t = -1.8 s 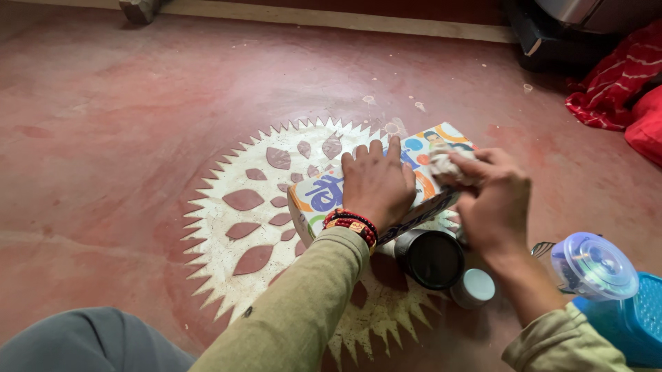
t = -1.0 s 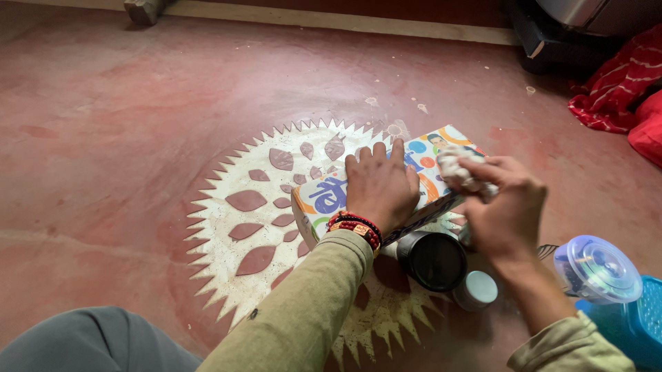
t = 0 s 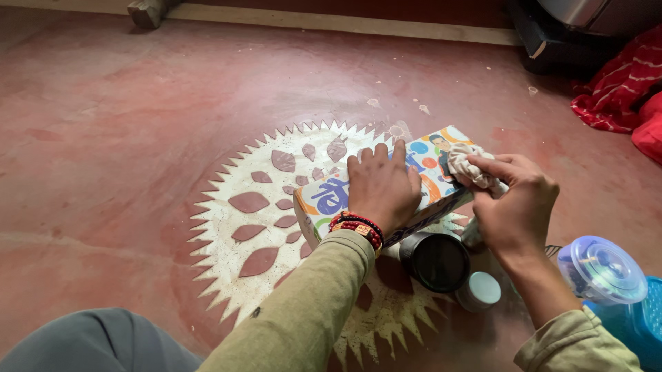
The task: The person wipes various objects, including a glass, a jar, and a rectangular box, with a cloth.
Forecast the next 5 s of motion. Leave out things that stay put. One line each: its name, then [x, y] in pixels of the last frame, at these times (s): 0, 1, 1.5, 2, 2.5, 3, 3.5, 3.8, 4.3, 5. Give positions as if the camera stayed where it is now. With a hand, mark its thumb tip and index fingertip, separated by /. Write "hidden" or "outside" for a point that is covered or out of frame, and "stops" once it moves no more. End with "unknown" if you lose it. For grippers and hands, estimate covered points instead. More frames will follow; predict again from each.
crumpled white cloth: [471, 167] [438, 179] [451, 174] [450, 172] [432, 181] [473, 169] [461, 170] [462, 172] [465, 170] [456, 173]
right hand: [476, 180]/[467, 154] [452, 198]/[434, 166] [464, 192]/[450, 160] [466, 192]/[448, 159] [448, 202]/[429, 169] [471, 175]/[471, 153] [469, 179]/[461, 153] [464, 179]/[460, 155] [474, 179]/[467, 154] [472, 187]/[458, 157]

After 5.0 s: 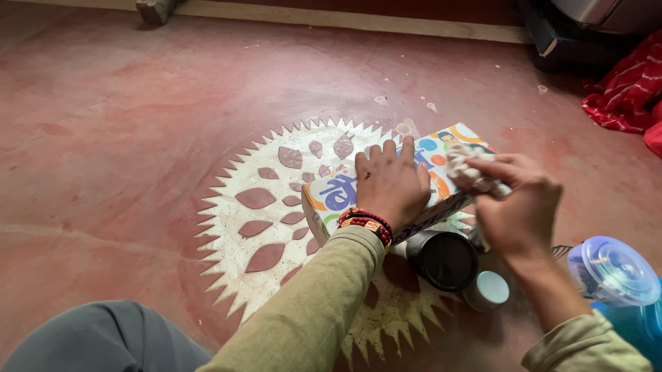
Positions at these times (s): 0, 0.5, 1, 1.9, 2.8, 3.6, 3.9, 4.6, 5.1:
crumpled white cloth: [470, 170] [450, 177] [497, 167] [482, 168] [459, 174] [491, 166] [460, 184] [470, 179] [507, 164]
left hand: [423, 166]/[406, 138] [421, 166]/[405, 138] [422, 168]/[406, 138] [420, 167]/[406, 135] [422, 166]/[406, 134] [420, 165]/[404, 133] [421, 165]/[405, 134] [422, 164]/[405, 133] [438, 165]/[408, 132]
right hand: [485, 185]/[472, 154] [465, 197]/[449, 165] [494, 172]/[500, 153] [479, 174]/[482, 153] [469, 184]/[460, 157] [486, 169]/[495, 148] [452, 182]/[461, 162] [463, 178]/[475, 158] [499, 167]/[517, 149]

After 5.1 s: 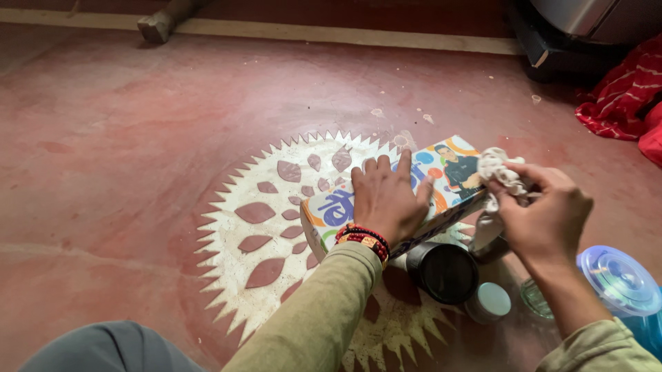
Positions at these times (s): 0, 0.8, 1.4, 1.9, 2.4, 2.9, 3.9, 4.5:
colorful printed cardboard box: [398, 199] [432, 178] [543, 215] [447, 136] [296, 169] [270, 202] [261, 214] [261, 214]
crumpled white cloth: [498, 178] [500, 194] [565, 243] [495, 212] [349, 184] [335, 191] [405, 197] [412, 200]
left hand: [431, 180]/[402, 149] [461, 181]/[390, 122] [577, 192]/[519, 185] [475, 112]/[398, 104] [337, 161]/[277, 126] [309, 195]/[256, 165] [375, 194]/[361, 171] [373, 201]/[360, 189]
right hand: [490, 181]/[506, 164] [515, 184]/[511, 177] [582, 178]/[551, 173] [502, 174]/[473, 178] [341, 170]/[337, 153] [331, 186]/[327, 168] [395, 195]/[394, 176] [406, 204]/[405, 175]

